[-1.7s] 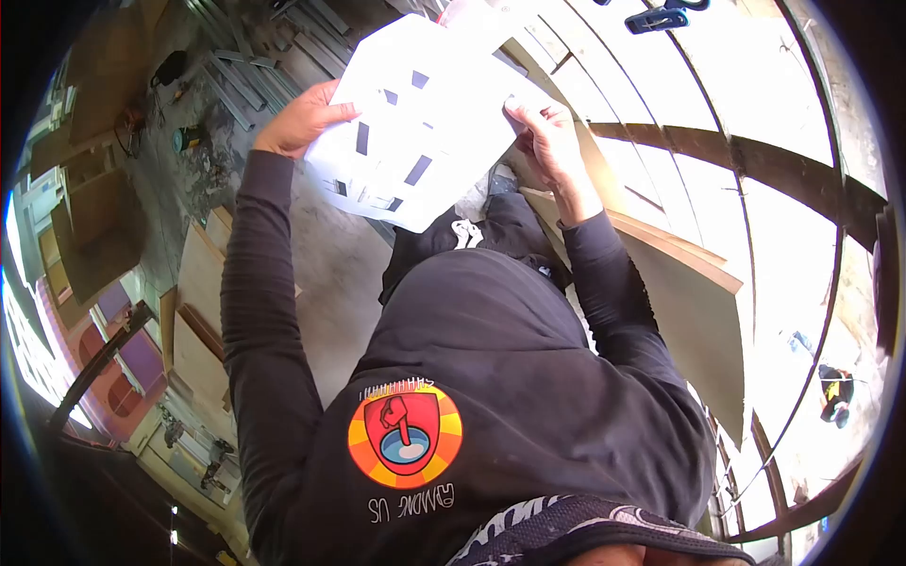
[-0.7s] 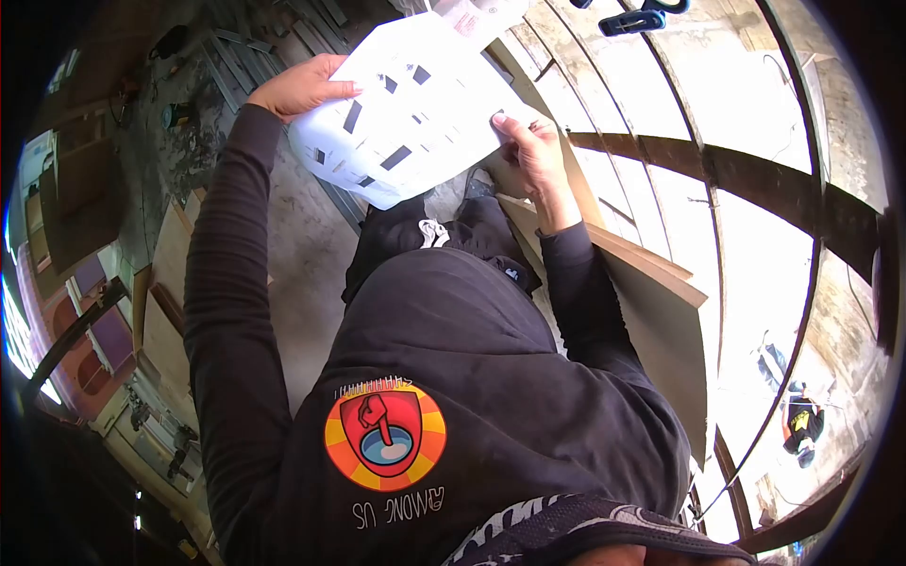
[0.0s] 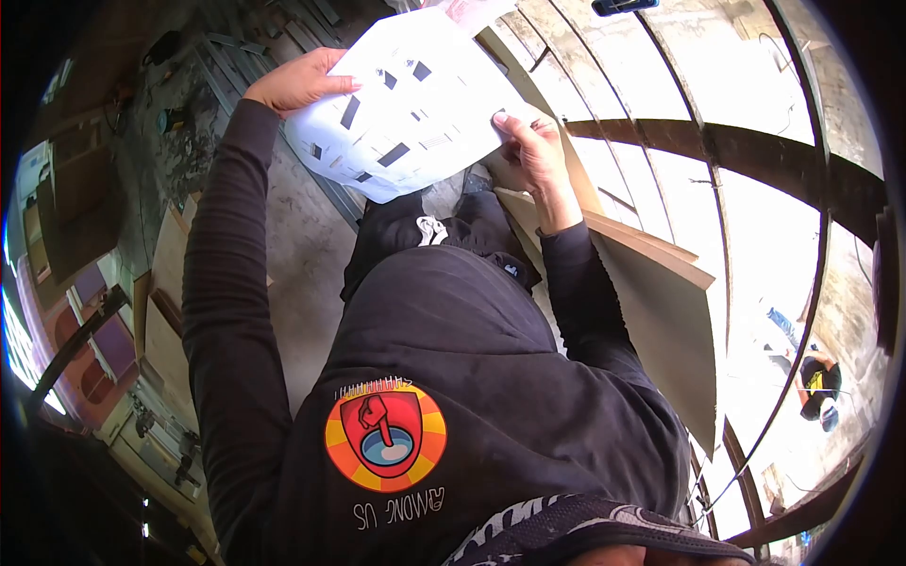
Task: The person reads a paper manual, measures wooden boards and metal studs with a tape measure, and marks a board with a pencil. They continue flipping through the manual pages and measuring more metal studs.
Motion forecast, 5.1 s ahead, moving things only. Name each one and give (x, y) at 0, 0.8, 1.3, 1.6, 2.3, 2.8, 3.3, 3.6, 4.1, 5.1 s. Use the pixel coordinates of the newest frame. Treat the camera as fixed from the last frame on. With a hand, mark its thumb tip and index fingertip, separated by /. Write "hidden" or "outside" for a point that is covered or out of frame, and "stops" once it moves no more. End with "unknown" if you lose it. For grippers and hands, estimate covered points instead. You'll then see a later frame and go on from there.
white paper manual: (405, 105) (407, 112) (406, 113) (407, 113) (429, 109) (426, 110) (403, 129) (411, 126) stops
left hand: (360, 85)/(371, 74) (366, 84)/(381, 69) (367, 82)/(382, 67) (368, 84)/(381, 68) (360, 50)/(359, 30) (418, 152)/(436, 147) (405, 141)/(407, 129) (410, 141)/(412, 129) (413, 149)/(418, 136) (417, 148)/(427, 142)
right hand: (502, 119)/(504, 122) (508, 121)/(512, 121) (508, 124)/(508, 120) (507, 125)/(509, 124) (474, 136)/(484, 144) (443, 143)/(443, 146) (478, 112)/(474, 106) (471, 115)/(466, 104) stops

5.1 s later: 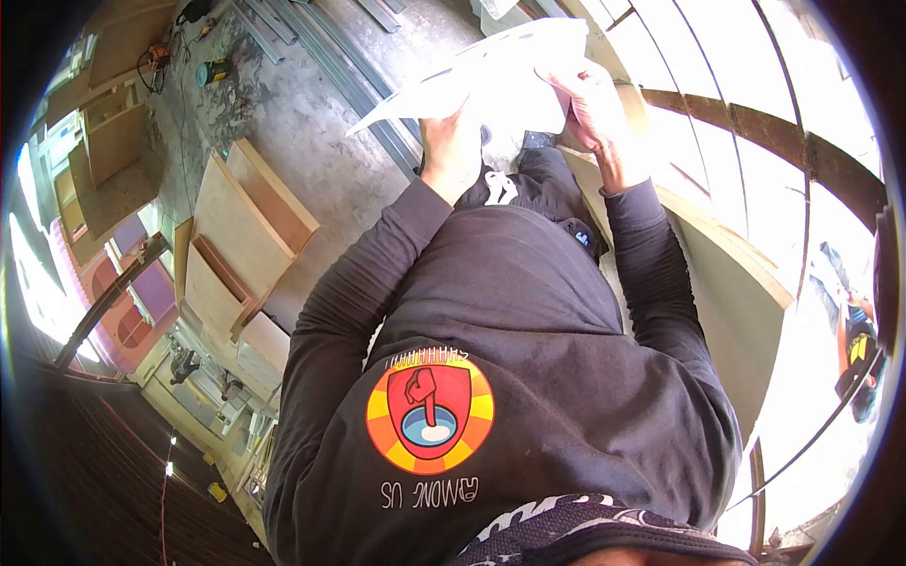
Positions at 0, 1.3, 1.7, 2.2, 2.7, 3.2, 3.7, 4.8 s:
left hand: (484, 97)/(495, 91) (486, 123)/(491, 111) (473, 121)/(476, 108) (472, 118)/(475, 103) (471, 116)/(473, 100) stops
right hand: (547, 73)/(542, 60) (563, 59)/(557, 53) (557, 61)/(550, 50) (555, 62)/(549, 51) (555, 64)/(548, 53) (553, 67)/(546, 56) stops

